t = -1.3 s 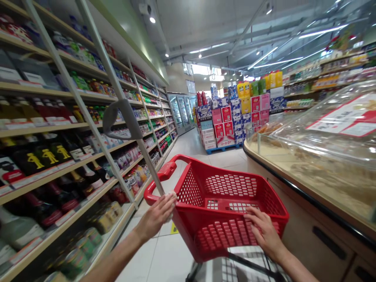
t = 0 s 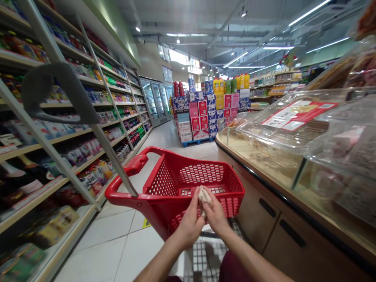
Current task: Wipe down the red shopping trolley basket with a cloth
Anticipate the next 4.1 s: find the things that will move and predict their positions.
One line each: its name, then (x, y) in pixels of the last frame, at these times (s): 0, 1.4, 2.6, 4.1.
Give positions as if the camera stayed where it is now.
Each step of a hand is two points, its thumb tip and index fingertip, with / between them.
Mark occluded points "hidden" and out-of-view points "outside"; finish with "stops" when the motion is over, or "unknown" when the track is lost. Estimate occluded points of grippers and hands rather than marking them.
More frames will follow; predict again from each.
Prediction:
small white cloth: (204, 197) (222, 192) (211, 193) (222, 188)
left hand: (199, 213)/(199, 188) (172, 199)/(168, 203) (173, 201)/(168, 204) (175, 201)/(171, 205)
right hand: (205, 199)/(204, 184) (229, 187)/(226, 183) (228, 199)/(215, 188) (232, 200)/(223, 190)

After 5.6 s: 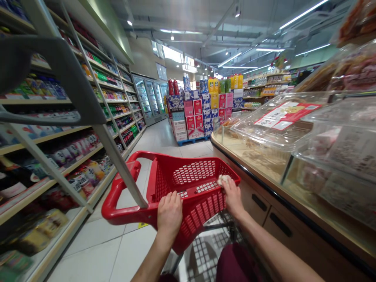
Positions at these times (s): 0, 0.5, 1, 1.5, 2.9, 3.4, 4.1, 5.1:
red shopping trolley: (183, 199) (185, 200) (182, 202) (179, 205) (180, 198) (178, 189) (167, 189) (182, 193)
small white cloth: (223, 181) (209, 188) (189, 192) (118, 167) (163, 211) (173, 186) (185, 183) (214, 165)
left hand: (180, 200)/(180, 196) (178, 204)/(181, 196) (174, 210)/(181, 198) (127, 213)/(135, 198) (141, 209)/(142, 200) (159, 206)/(160, 200) (157, 198)/(159, 194) (187, 187)/(184, 176)
right hand: (224, 195)/(215, 184) (219, 199)/(209, 188) (202, 203)/(191, 194) (126, 182)/(107, 166) (171, 217)/(162, 208) (187, 193)/(176, 183) (190, 202)/(181, 191) (211, 175)/(203, 170)

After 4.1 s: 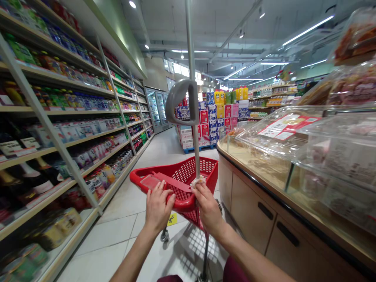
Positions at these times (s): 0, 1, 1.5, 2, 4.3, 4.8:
red shopping trolley: (181, 188) (194, 192) (200, 189) (198, 219) (217, 206) (218, 205)
small white cloth: (197, 183) (222, 169) (213, 177) (202, 188) hidden hidden
left hand: (173, 195)/(173, 193) (198, 188)/(195, 178) unknown
right hand: (201, 200)/(193, 190) (219, 178)/(212, 173) (208, 173)/(211, 161) (209, 187)/(210, 171) (225, 191)/(225, 173) (225, 189)/(225, 172)

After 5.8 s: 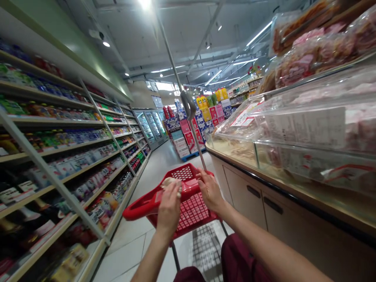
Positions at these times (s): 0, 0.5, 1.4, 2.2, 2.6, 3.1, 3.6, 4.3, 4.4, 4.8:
small white cloth: (170, 184) (179, 181) (164, 190) (158, 194) (153, 199) (167, 194) (175, 182) (211, 167) (209, 168) (214, 164)
left hand: (176, 195)/(179, 183) (178, 199)/(182, 187) (171, 198)/(173, 187) (170, 201)/(171, 189) (164, 203)/(166, 191) (172, 195)/(173, 185) (174, 208)/(166, 190) (172, 206)/(167, 194) (171, 206)/(167, 194) (174, 204)/(169, 193)
right hand: (201, 180)/(198, 167) (204, 181)/(201, 168) (204, 183)/(200, 171) (199, 184)/(195, 174) (201, 184)/(197, 173) (204, 184)/(200, 171) (174, 198)/(169, 186) (210, 168)/(205, 166) (208, 169)/(204, 168) (211, 171)/(207, 167)

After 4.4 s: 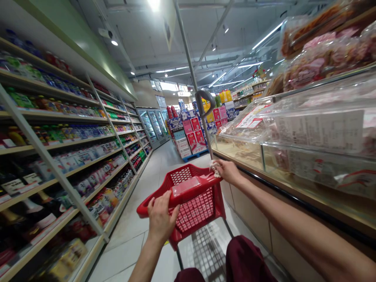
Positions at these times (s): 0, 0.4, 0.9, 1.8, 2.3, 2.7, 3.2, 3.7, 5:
small white cloth: (215, 168) (220, 164) (198, 176) (193, 175) (208, 171) (199, 174) (190, 180) (216, 166) (188, 181)
left hand: (176, 204)/(172, 191) (178, 202)/(174, 191) (179, 201)/(175, 191) (182, 200)/(178, 189) stops
right hand: (214, 168)/(209, 167) (217, 171)/(212, 166) (206, 181)/(201, 176) (201, 184)/(195, 176) (206, 180)/(202, 172) (204, 184)/(198, 175) (203, 188)/(196, 180) (215, 177)/(208, 167) (200, 187)/(192, 180)

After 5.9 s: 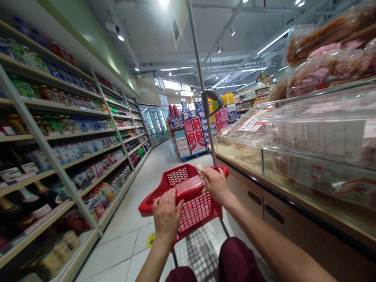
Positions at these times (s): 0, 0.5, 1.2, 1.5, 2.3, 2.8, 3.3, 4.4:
red shopping trolley: (189, 201) (188, 201) (187, 201) (189, 201) (189, 201) (186, 199) (186, 197) (182, 205)
small white cloth: (201, 172) (195, 173) (199, 172) (200, 173) (201, 173) (200, 169) (182, 189) (209, 182)
left hand: (180, 200)/(176, 189) (181, 199)/(176, 188) (180, 200)/(175, 189) (180, 200)/(176, 188) (180, 200)/(176, 188) (171, 198)/(169, 189) (182, 197)/(180, 192) (193, 209)/(192, 200)
right hand: (199, 179)/(193, 175) (198, 181)/(192, 176) (198, 180)/(192, 174) (197, 181)/(191, 174) (205, 180)/(199, 173) (205, 174)/(199, 169) (194, 183)/(188, 180) (214, 187)/(208, 184)

